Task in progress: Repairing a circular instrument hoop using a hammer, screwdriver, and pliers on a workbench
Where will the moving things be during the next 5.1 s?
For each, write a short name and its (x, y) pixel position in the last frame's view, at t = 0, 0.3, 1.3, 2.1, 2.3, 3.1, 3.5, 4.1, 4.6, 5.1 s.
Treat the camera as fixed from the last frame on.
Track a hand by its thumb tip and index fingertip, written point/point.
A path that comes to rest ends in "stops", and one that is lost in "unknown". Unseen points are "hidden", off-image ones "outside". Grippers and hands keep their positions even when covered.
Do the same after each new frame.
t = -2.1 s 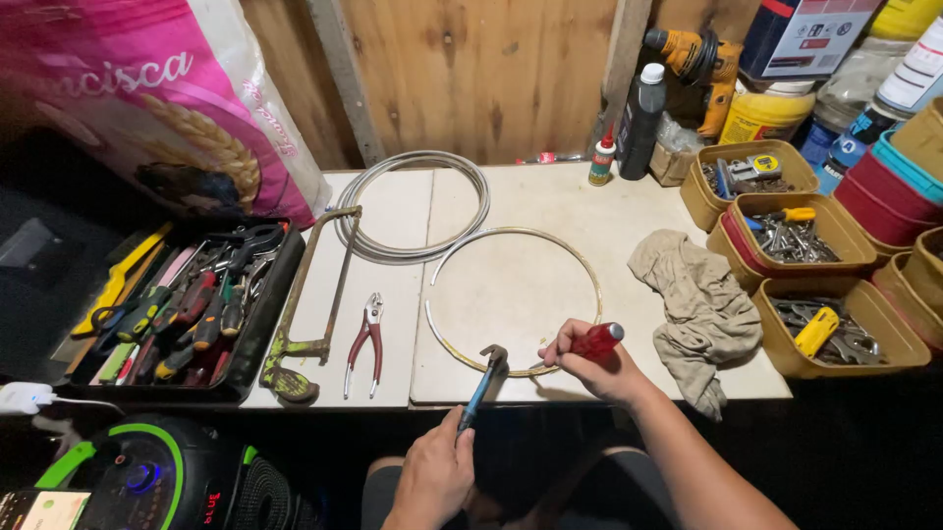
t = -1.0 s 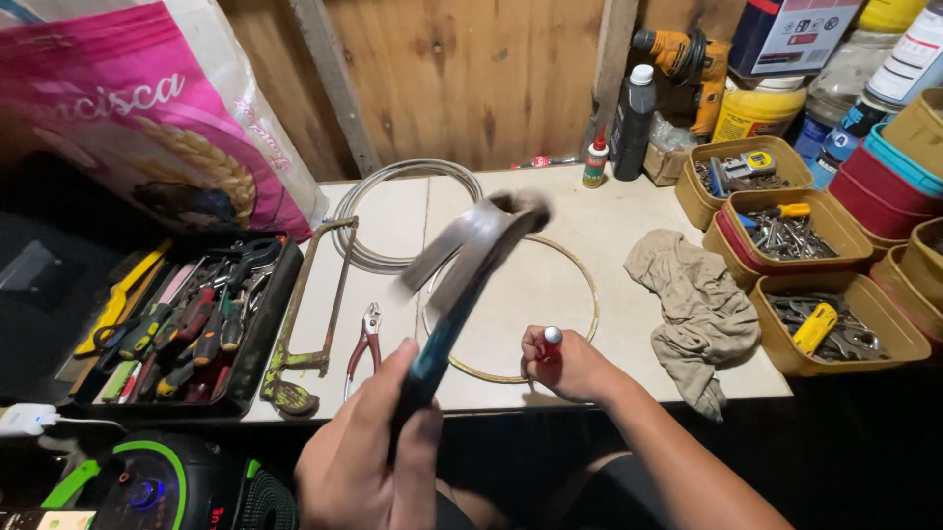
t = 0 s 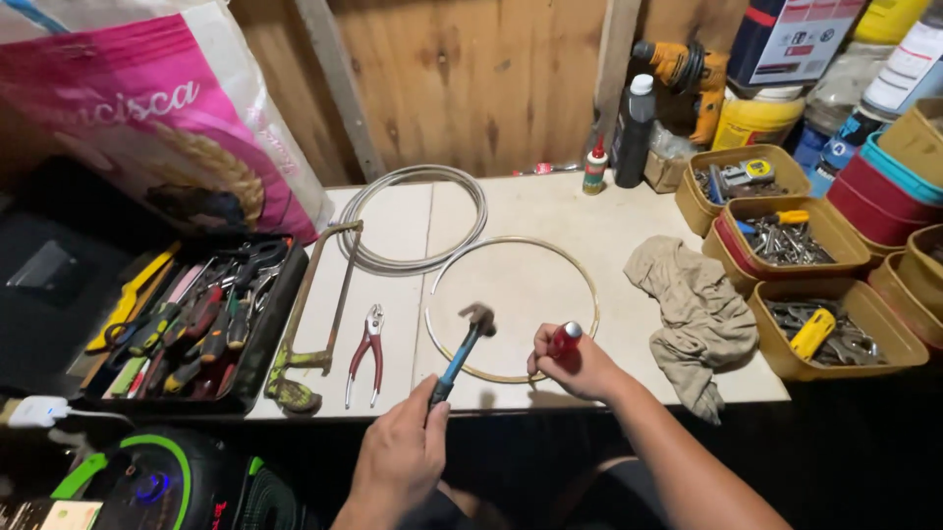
claw hammer with blue handle: (458, 361) (457, 397) (455, 390) (449, 327) (450, 339) (462, 345) (468, 407) (464, 410) (463, 410) (461, 362)
red-handled screwdriver: (558, 347) (571, 346) (540, 356) (536, 354) (532, 349) (540, 352) (584, 352) (593, 352) (558, 364) (553, 360)
left hand: (443, 410)/(433, 375) (445, 437)/(436, 412) (443, 428)/(435, 403) (428, 398)/(414, 344) (429, 417)/(414, 357) (447, 400)/(439, 361) (457, 448)/(449, 421) (455, 447)/(449, 423) (454, 449)/(450, 425) (447, 412)/(438, 378)
right hand: (539, 363)/(542, 357) (544, 360)/(551, 355) (525, 368)/(525, 363) (525, 365)/(520, 360) (522, 364)/(518, 359) (525, 360)/(527, 357) (558, 367)/(565, 361) (562, 368)/(573, 361) (537, 377)/(542, 373) (541, 377)/(542, 372)

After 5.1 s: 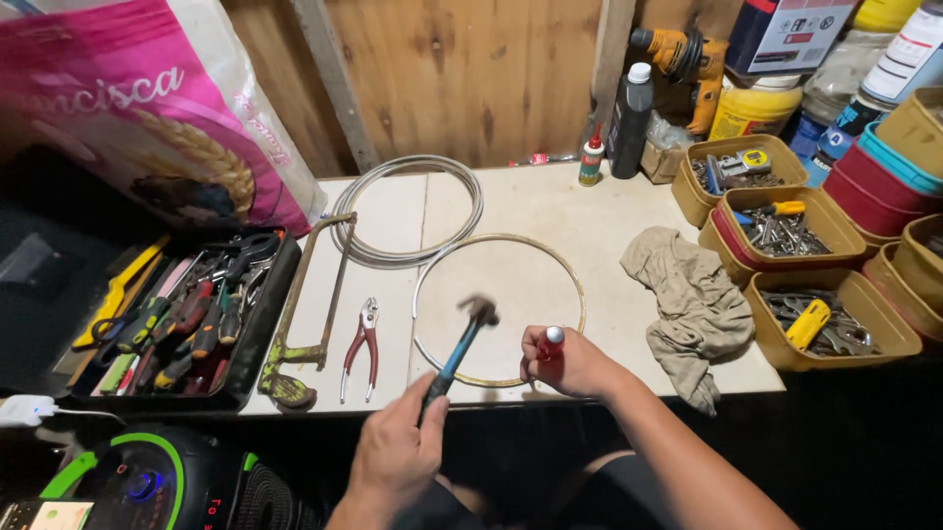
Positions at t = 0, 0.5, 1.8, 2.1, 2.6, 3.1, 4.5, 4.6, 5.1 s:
claw hammer with blue handle: (457, 355) (497, 359) (462, 405) (461, 398) (457, 401) (455, 403) (458, 388) (455, 368) (487, 355)
red-handled screwdriver: (550, 352) (541, 350) (565, 342) (566, 354) (583, 352) (575, 355) (539, 354) stops
left hand: (443, 405)/(434, 371) (475, 412)/(468, 366) (451, 449)/(440, 419) (449, 441)/(440, 415) (447, 441)/(446, 419) (446, 442)/(441, 416) (444, 428)/(438, 405) (440, 416)/(431, 385) (463, 420)/(453, 366)
right hand: (538, 369)/(538, 364) (530, 373)/(536, 380) (539, 359)/(548, 356) (539, 368)/(547, 363) (552, 364)/(562, 361) (545, 365)/(550, 363) (526, 372)/(529, 374) stops

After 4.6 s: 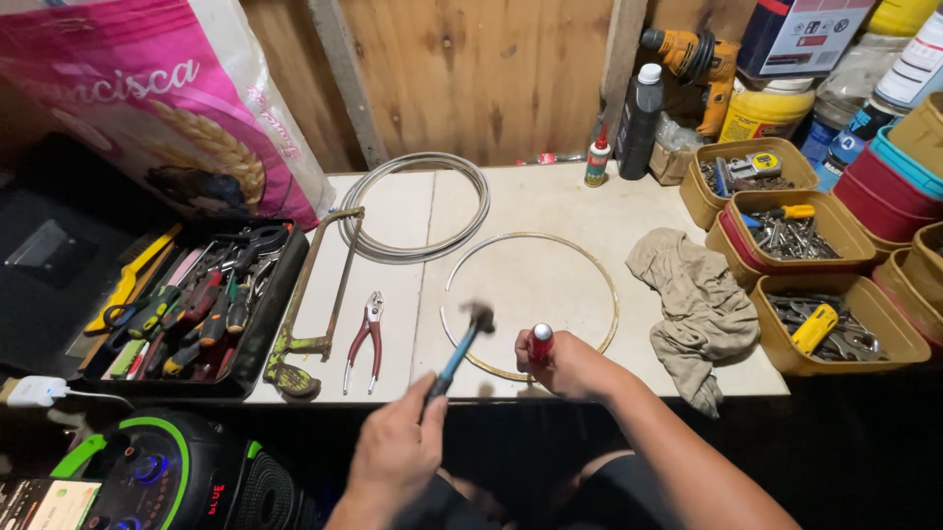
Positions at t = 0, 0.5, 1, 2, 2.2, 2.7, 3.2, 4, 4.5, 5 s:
claw hammer with blue handle: (457, 358) (488, 342) (482, 331) (461, 388) (459, 389) (458, 384) (495, 361) (461, 343) (462, 387) (460, 389)
red-handled screwdriver: (539, 349) (538, 345) (547, 344) (579, 347) (570, 348) (538, 348) (535, 348) (543, 340) (594, 338) (579, 343)
left hand: (441, 404)/(433, 374) (463, 405)/(454, 352) (460, 391)/(451, 342) (450, 426)/(447, 404) (449, 425)/(445, 403) (446, 420)/(439, 396) (472, 419)/(464, 368) (446, 397)/(435, 359) (449, 429)/(447, 404) (449, 430)/(443, 405)
right hand: (527, 366)/(530, 368) (527, 364)/(528, 365) (532, 365)/(538, 365) (543, 359)/(556, 358) (536, 361)/(547, 360) (529, 364)/(526, 364) (530, 364)/(521, 374) (532, 363)/(533, 356) (557, 352)/(574, 348) (542, 357)/(554, 356)

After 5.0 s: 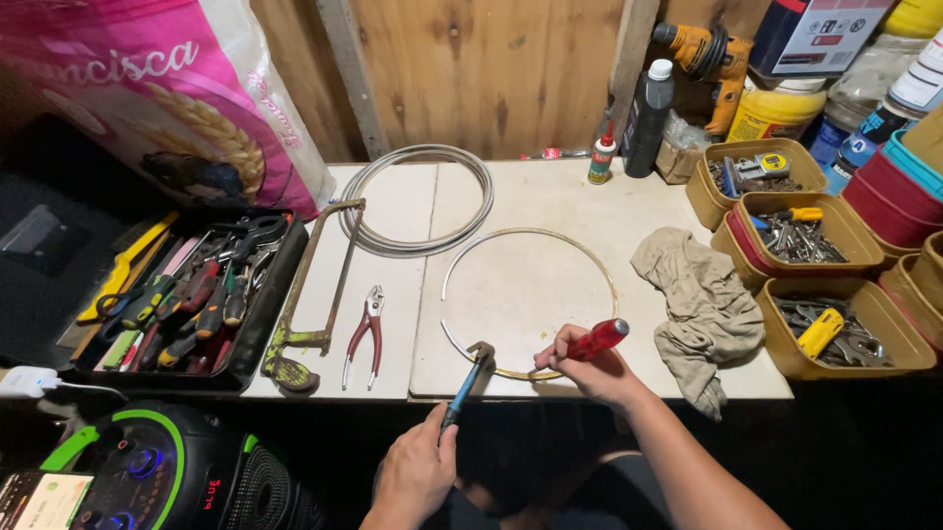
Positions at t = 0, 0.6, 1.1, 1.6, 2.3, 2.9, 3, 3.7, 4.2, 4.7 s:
claw hammer with blue handle: (464, 389) (461, 372) (505, 361) (503, 357) (460, 389) (459, 390) (460, 390) (470, 338) (487, 345) (462, 351)
red-handled screwdriver: (586, 344) (550, 347) (546, 346) (549, 344) (609, 347) (575, 353) (564, 358) (541, 351) (544, 351) (572, 341)
left hand: (453, 431)/(447, 404) (449, 410)/(440, 383) (480, 421)/(471, 371) (484, 410)/(478, 365) (448, 431)/(446, 407) (447, 431)/(443, 406) (447, 431)/(444, 405) (447, 405)/(435, 356) (460, 423)/(446, 362) (449, 400)/(437, 369)
right hand: (549, 358)/(561, 358) (541, 371)/(541, 367) (530, 363)/(537, 371) (533, 364)/(543, 361) (564, 360)/(583, 358) (539, 363)/(550, 364) (531, 366)/(541, 369) (537, 371)/(530, 366) (529, 367)/(534, 368) (540, 356)/(547, 356)

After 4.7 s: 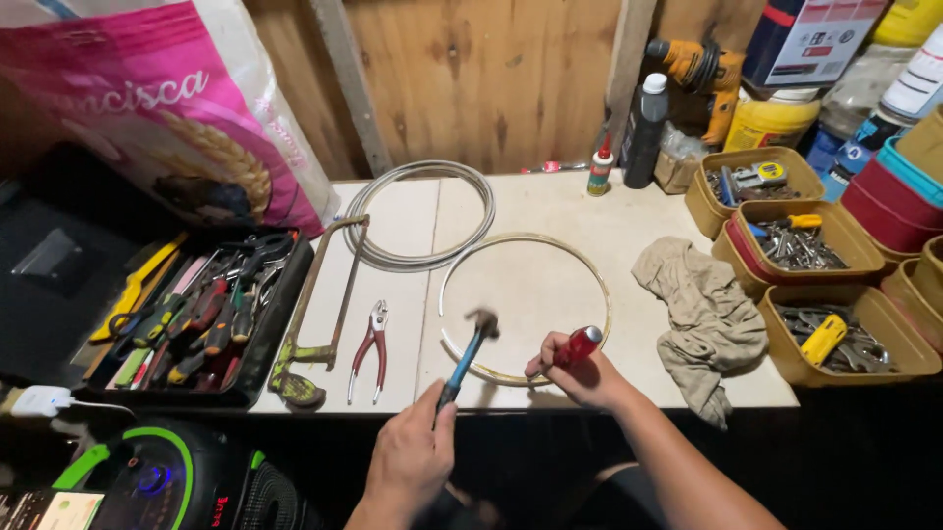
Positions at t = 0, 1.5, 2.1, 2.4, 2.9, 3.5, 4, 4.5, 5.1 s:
claw hammer with blue handle: (464, 362) (463, 403) (475, 359) (501, 377) (486, 344) (474, 328) (461, 356) (461, 401) (428, 399)
red-handled screwdriver: (573, 350) (562, 367) (544, 360) (545, 358) (548, 351) (539, 344) (561, 344) (627, 352) (605, 351)
left hand: (452, 410)/(440, 380) (453, 442)/(446, 414) (447, 437)/(432, 374) (476, 431)/(464, 380) (463, 405)/(450, 357) (449, 409)/(427, 349) (449, 404)/(443, 378) (455, 440)/(447, 414) (420, 434)/(427, 426)
right hand: (542, 365)/(549, 365) (541, 377)/(543, 377) (536, 380)/(533, 378) (539, 376)/(532, 378) (533, 368)/(535, 366) (528, 366)/(535, 366) (532, 359)/(542, 361) (584, 360)/(602, 360) (561, 360)/(578, 359)

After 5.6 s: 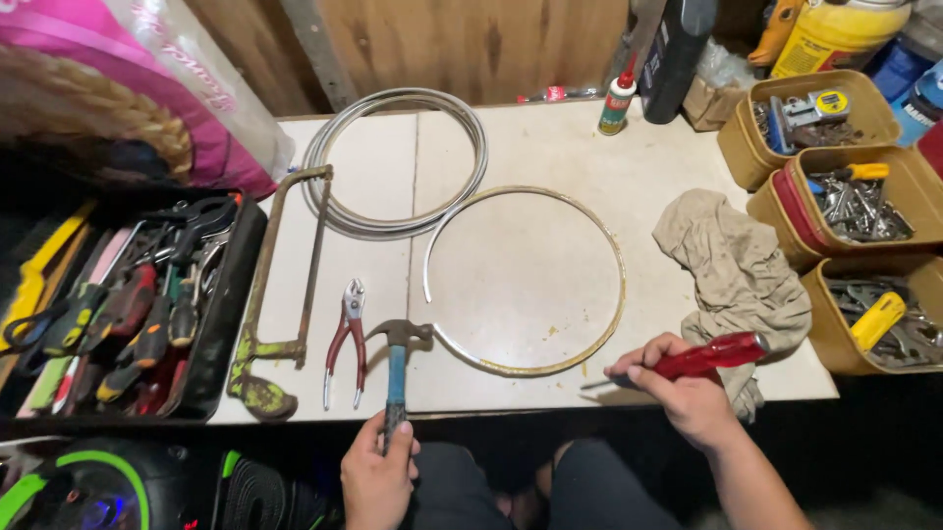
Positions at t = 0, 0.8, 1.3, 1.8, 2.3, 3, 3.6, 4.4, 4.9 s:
red-handled screwdriver: (681, 364) (490, 461) (397, 410) (534, 361) (500, 300) (273, 403) (617, 347) (317, 324) (310, 328)
open brass-tinted metal hoop: (525, 281) (525, 281) (525, 281) (525, 283) (588, 233) (488, 198) (592, 275) (579, 256) (579, 256)
beige cloth rag: (734, 286) (734, 286) (734, 286) (732, 283) (495, 375) (492, 376) (747, 323) (751, 319) (742, 312)
left hand: (404, 422)/(401, 413) (489, 487)/(466, 421) (397, 431)/(404, 427) (521, 381)/(505, 372) (511, 326)/(512, 312) (330, 481)/(325, 454) (579, 367)/(597, 343) (316, 354)/(293, 337) (269, 396)/(277, 416)
right hand: (631, 370)/(652, 367) (527, 473)/(505, 454) (581, 355)/(585, 327) (710, 311)/(734, 278) (504, 420)/(502, 386) (544, 366)/(532, 344) (724, 385)/(740, 352) (748, 372)/(757, 351) (768, 349)/(780, 338)

